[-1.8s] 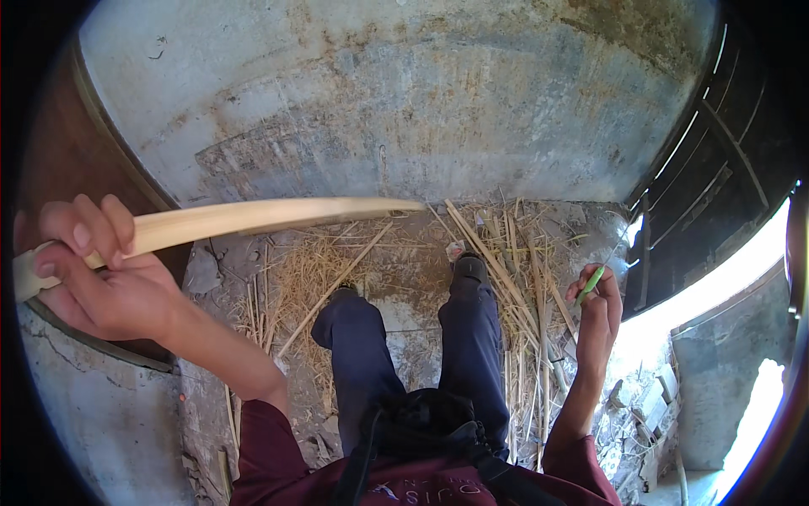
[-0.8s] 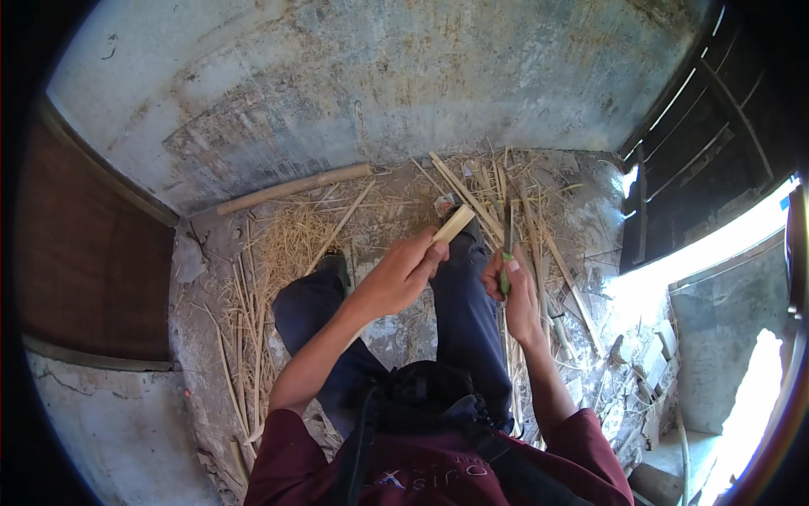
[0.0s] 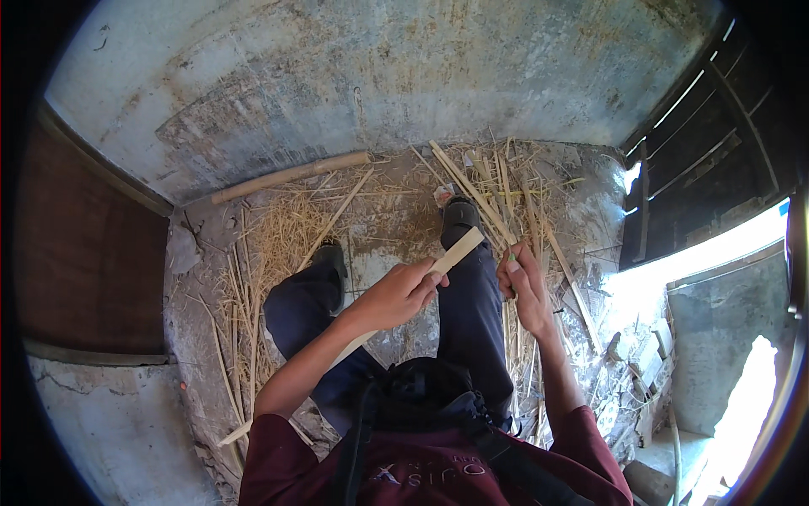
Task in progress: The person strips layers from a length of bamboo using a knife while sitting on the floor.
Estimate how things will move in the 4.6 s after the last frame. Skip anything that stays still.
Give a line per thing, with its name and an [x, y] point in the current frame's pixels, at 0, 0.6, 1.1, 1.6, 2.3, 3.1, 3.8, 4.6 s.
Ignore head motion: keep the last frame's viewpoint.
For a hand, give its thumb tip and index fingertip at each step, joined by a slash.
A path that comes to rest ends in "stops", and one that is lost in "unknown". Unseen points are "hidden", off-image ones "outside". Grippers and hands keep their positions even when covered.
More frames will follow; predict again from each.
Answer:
long flat pale bamboo strip: [360, 339] [301, 315] [323, 283] [332, 277] [322, 281] [318, 287] [451, 276] [443, 280]
green-handled knife: [509, 249] [519, 274] [492, 283] [493, 284] [493, 288] [518, 263] [513, 292] [509, 296]
left hand: [441, 275]/[443, 277] [438, 291]/[415, 303] [444, 296]/[420, 307] [441, 293]/[426, 301] [435, 291]/[423, 298] [437, 291]/[424, 299] [452, 287]/[444, 292] [443, 295]/[431, 293]
right hand: [511, 261]/[506, 268] [539, 284]/[524, 289] [504, 284]/[509, 286] [500, 287]/[508, 286] [497, 282]/[504, 297] [528, 263]/[509, 280] [523, 308]/[526, 291] [519, 317]/[516, 303]

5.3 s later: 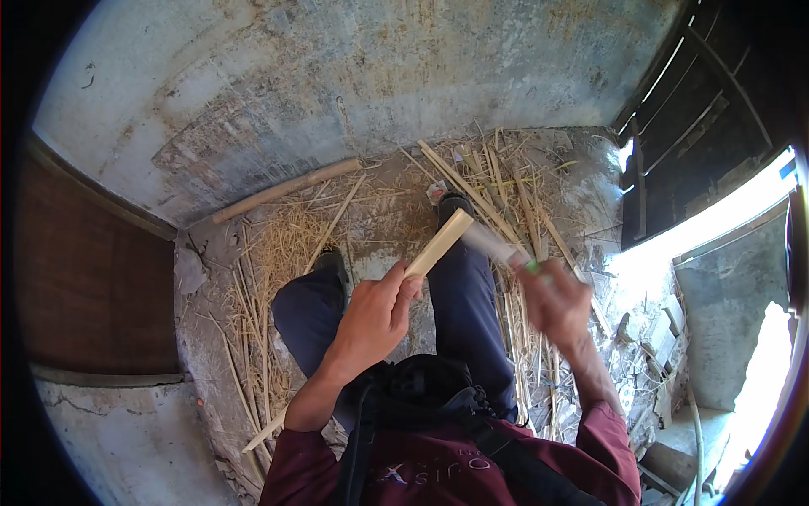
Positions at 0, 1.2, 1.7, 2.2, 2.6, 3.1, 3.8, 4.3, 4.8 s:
long flat pale bamboo strip: [418, 267] [409, 275] [407, 273] [402, 283] [402, 283] [388, 276] [408, 287] [406, 286] [389, 288]
green-handled knife: [508, 256] [487, 279] [506, 253] [480, 286] [481, 278] [515, 250] [478, 286] [483, 275] [522, 242]
left hand: [417, 278]/[413, 286] [407, 286]/[401, 297] [402, 285]/[399, 295] [399, 295]/[398, 303] [400, 294]/[397, 304] [388, 288]/[386, 297] [408, 302]/[400, 304] [405, 300]/[403, 302] [388, 301]/[388, 306]
right hand: [533, 273]/[524, 260] [504, 295]/[495, 285] [530, 265]/[521, 255] [504, 301]/[492, 292] [505, 293]/[492, 284] [527, 268]/[529, 251] [491, 304]/[493, 292] [496, 290]/[500, 283] [538, 256]/[535, 257]

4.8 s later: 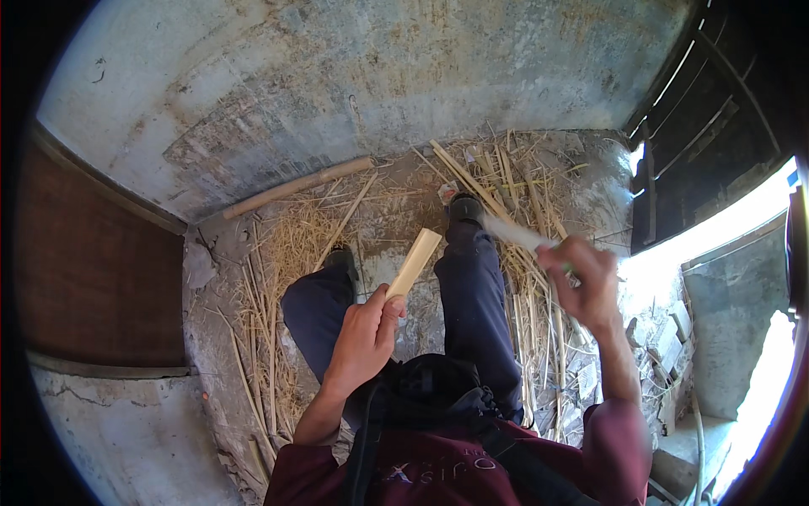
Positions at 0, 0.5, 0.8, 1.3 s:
green-handled knife: [533, 243] [486, 277] [499, 262] [573, 191]
right hand: [549, 257]/[546, 258] [501, 294]/[503, 284] [512, 278]/[516, 274] [573, 204]/[574, 205]

